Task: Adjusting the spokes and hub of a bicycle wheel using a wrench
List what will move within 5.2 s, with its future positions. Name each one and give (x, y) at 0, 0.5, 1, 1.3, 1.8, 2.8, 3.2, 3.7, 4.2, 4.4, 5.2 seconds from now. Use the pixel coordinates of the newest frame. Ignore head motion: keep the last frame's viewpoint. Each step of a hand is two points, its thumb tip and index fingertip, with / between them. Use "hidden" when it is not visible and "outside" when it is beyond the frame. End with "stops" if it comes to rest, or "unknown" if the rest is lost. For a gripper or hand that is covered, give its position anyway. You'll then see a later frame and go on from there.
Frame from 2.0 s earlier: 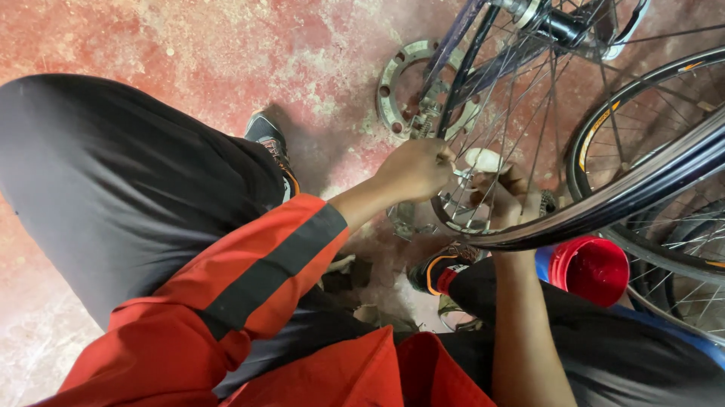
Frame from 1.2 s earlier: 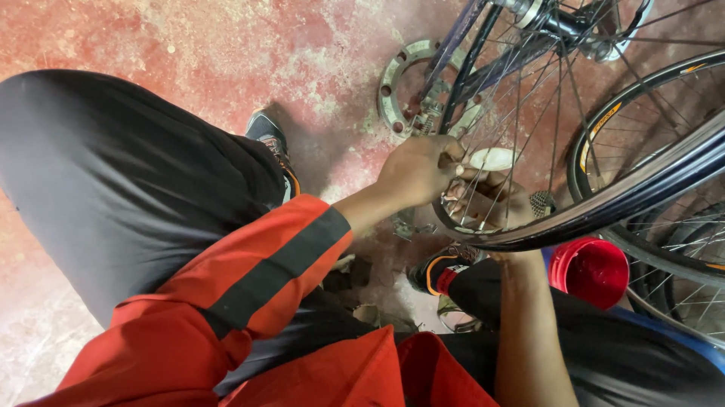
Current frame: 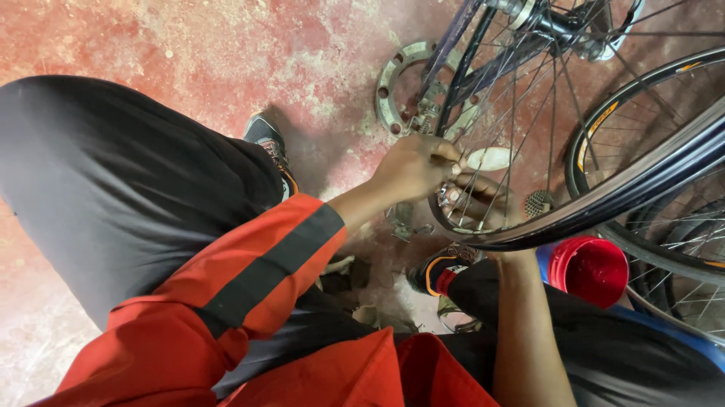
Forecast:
round silver spoke wrench: (450, 193) (448, 196) (463, 192) (476, 188) (469, 190) (457, 192) (455, 192) (456, 191) (454, 194) (448, 196) (445, 194)
left hand: (453, 172)/(460, 163) (462, 174)/(464, 164) (459, 164)/(461, 156) (472, 151)/(476, 160) (478, 165)/(477, 154) (459, 168)/(469, 157) (458, 169)/(471, 157) (457, 166)/(471, 157) (463, 169)/(472, 160) (457, 167)/(472, 160) (458, 165)/(468, 157)
right hand: (453, 194)/(453, 184) (460, 198)/(456, 178) (502, 188)/(469, 177) (479, 188)/(484, 177) (477, 186)/(481, 177) (458, 214)/(461, 209) (460, 214)/(462, 210) stops

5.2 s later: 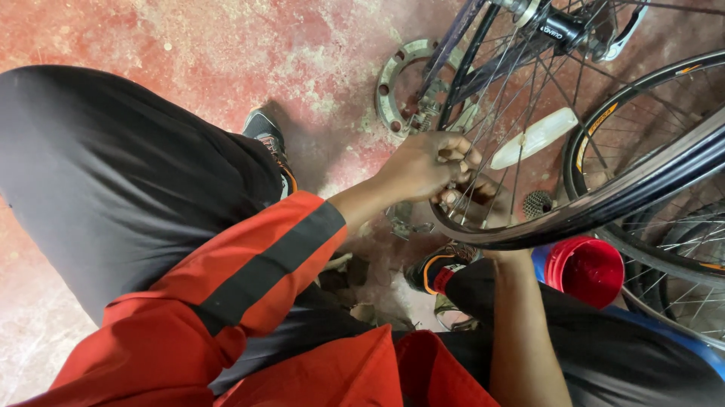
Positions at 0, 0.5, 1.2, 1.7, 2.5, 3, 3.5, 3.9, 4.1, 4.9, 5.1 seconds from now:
black bicycle wheel rim with spokes and white reflector: (563, 114) (566, 119) (568, 118) (568, 115) (556, 115) (516, 108) (518, 115) (564, 126) (567, 125) stops
round silver spoke wrench: (449, 197) (453, 200) (453, 200) (465, 185) (529, 200) (600, 216) (583, 212) (516, 201) (493, 197) (463, 202) (462, 200)
left hand: (464, 169)/(473, 160) (470, 174)/(479, 166) (476, 177)/(480, 161) (472, 175)/(475, 162) (461, 175)/(466, 161) (455, 163)/(459, 159) (453, 168)/(459, 167) (469, 179)/(469, 168) (474, 183)/(471, 168) (475, 183)/(473, 174) (477, 180)/(474, 174)
right hand: (467, 217)/(468, 217) (465, 215)/(465, 217) (470, 196)/(470, 200) (482, 172)/(481, 179) (550, 202)/(590, 169) (561, 232)/(626, 201) (552, 226)/(608, 199) (521, 225)/(505, 213) (501, 217)/(490, 203) (468, 195)/(477, 185) (469, 192)/(478, 185)

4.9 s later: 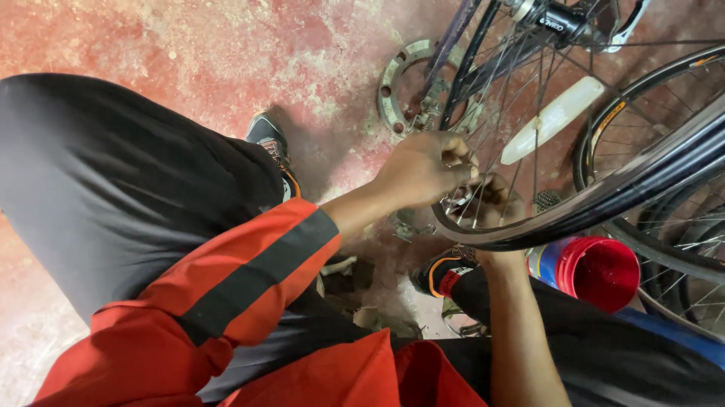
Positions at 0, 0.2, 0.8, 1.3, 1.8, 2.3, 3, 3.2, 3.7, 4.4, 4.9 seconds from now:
round silver spoke wrench: (460, 197) (459, 195) (459, 195) (458, 196) (458, 197) (458, 197) (457, 200) (456, 199) (454, 196) (472, 185) (475, 186)
left hand: (469, 176)/(467, 167) (471, 173)/(468, 167) (473, 177)/(469, 167) (474, 174)/(470, 168) (474, 177)/(470, 170) (479, 179)/(470, 160) (474, 178)/(450, 177) (468, 179)/(444, 172) (475, 144)/(464, 158) (459, 167)/(463, 159) (484, 137)/(480, 161)
right hand: (465, 190)/(474, 179) (466, 187)/(475, 179) (461, 187)/(469, 183) (465, 189)/(472, 190) (456, 199)/(460, 195) (456, 191)/(461, 185) (476, 189)/(476, 187) (483, 187)/(482, 184) (463, 193)/(472, 177) (484, 181)/(493, 174) (485, 178)/(493, 174)

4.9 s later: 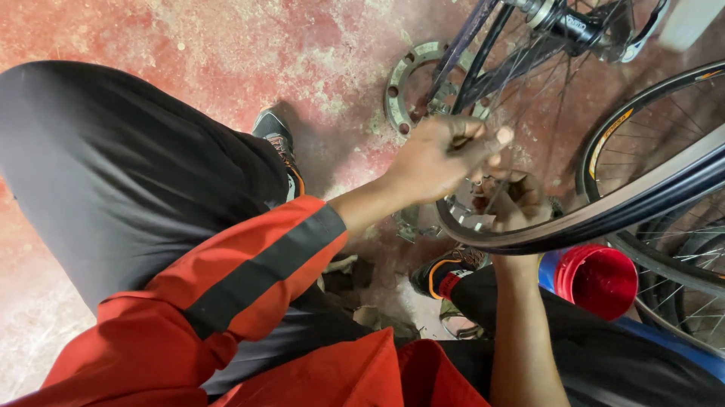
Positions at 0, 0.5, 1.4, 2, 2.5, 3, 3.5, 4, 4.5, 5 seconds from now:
round silver spoke wrench: (481, 190) (482, 190) (482, 190) (479, 189) (479, 190) (480, 189) (478, 190) (461, 199) stops
left hand: (499, 142)/(493, 165) (472, 143)/(473, 150) (465, 160)/(471, 154) (487, 148)/(484, 152) (469, 159)/(476, 157) (466, 151)/(476, 151) (467, 172)/(469, 154) (466, 174)/(470, 165) (472, 177)/(478, 171) (475, 179)/(484, 169)
right hand: (492, 182)/(500, 179) (492, 183)/(500, 180) (487, 188)/(495, 184) (487, 184)/(498, 181) (486, 185)/(494, 179) (487, 185)/(495, 179) (486, 188)/(492, 180) (474, 190)/(479, 185) (478, 198)/(471, 186) (481, 192)/(476, 181)

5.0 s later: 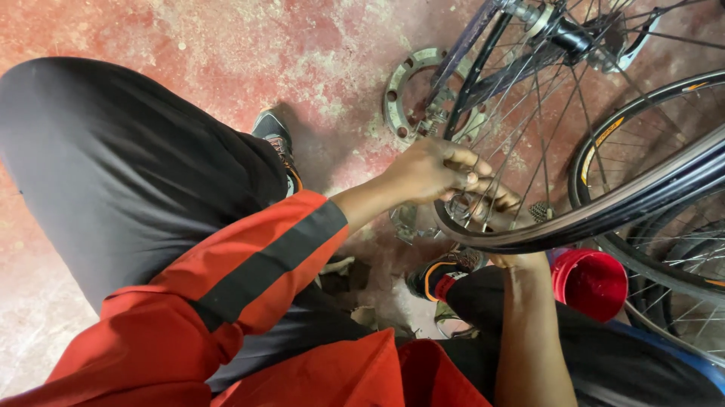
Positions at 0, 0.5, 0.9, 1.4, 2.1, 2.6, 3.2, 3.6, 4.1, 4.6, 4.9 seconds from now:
round silver spoke wrench: (458, 201) (457, 201) (455, 204) (461, 205) (456, 199) (456, 202) (459, 202) (456, 198) (457, 197) (459, 193) (473, 189)
left hand: (471, 180)/(481, 171) (471, 186)/(480, 174) (473, 185)/(474, 165) (476, 171)/(480, 164) (474, 177)/(474, 158) (485, 181)/(480, 167) (479, 177)/(459, 184) (478, 180)/(469, 172) (466, 148)/(456, 153) (459, 165)/(469, 166) (461, 173)/(467, 167)
right hand: (477, 193)/(472, 182) (476, 196)/(475, 186) (477, 203)/(477, 193) (472, 213)/(478, 191) (458, 216)/(464, 199) (455, 210)/(460, 193) (464, 214)/(471, 194) (454, 196)/(462, 178) (467, 200)/(477, 186) (474, 194)/(484, 183) (479, 191)/(490, 183)

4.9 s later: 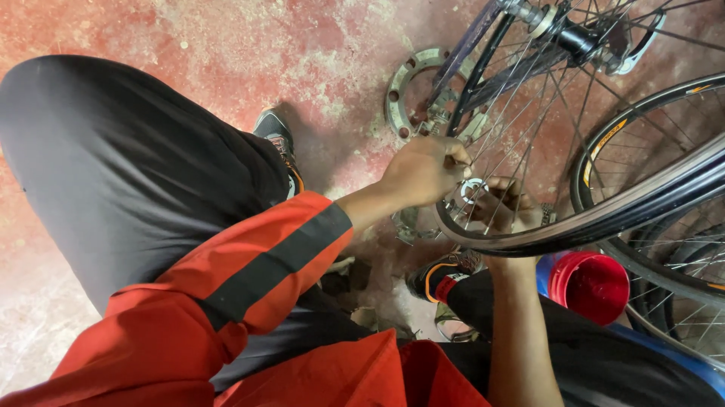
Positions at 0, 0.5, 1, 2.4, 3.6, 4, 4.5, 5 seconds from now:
round silver spoke wrench: (473, 191) (460, 199) (456, 199) (463, 202) (454, 200) (457, 199) (457, 203) (457, 207)
left hand: (462, 175)/(468, 169) (465, 177)/(471, 171) (466, 179)/(471, 171) (477, 175)/(472, 167) (476, 172)/(471, 163) (481, 175)/(473, 166) (486, 178)/(475, 168) (486, 168)/(459, 181)
right hand: (480, 193)/(490, 185) (465, 201)/(471, 187) (460, 204)/(465, 188) (466, 203)/(484, 190) (454, 196)/(464, 196) (455, 197)/(461, 199) (458, 202)/(459, 208) (469, 200)/(466, 206)

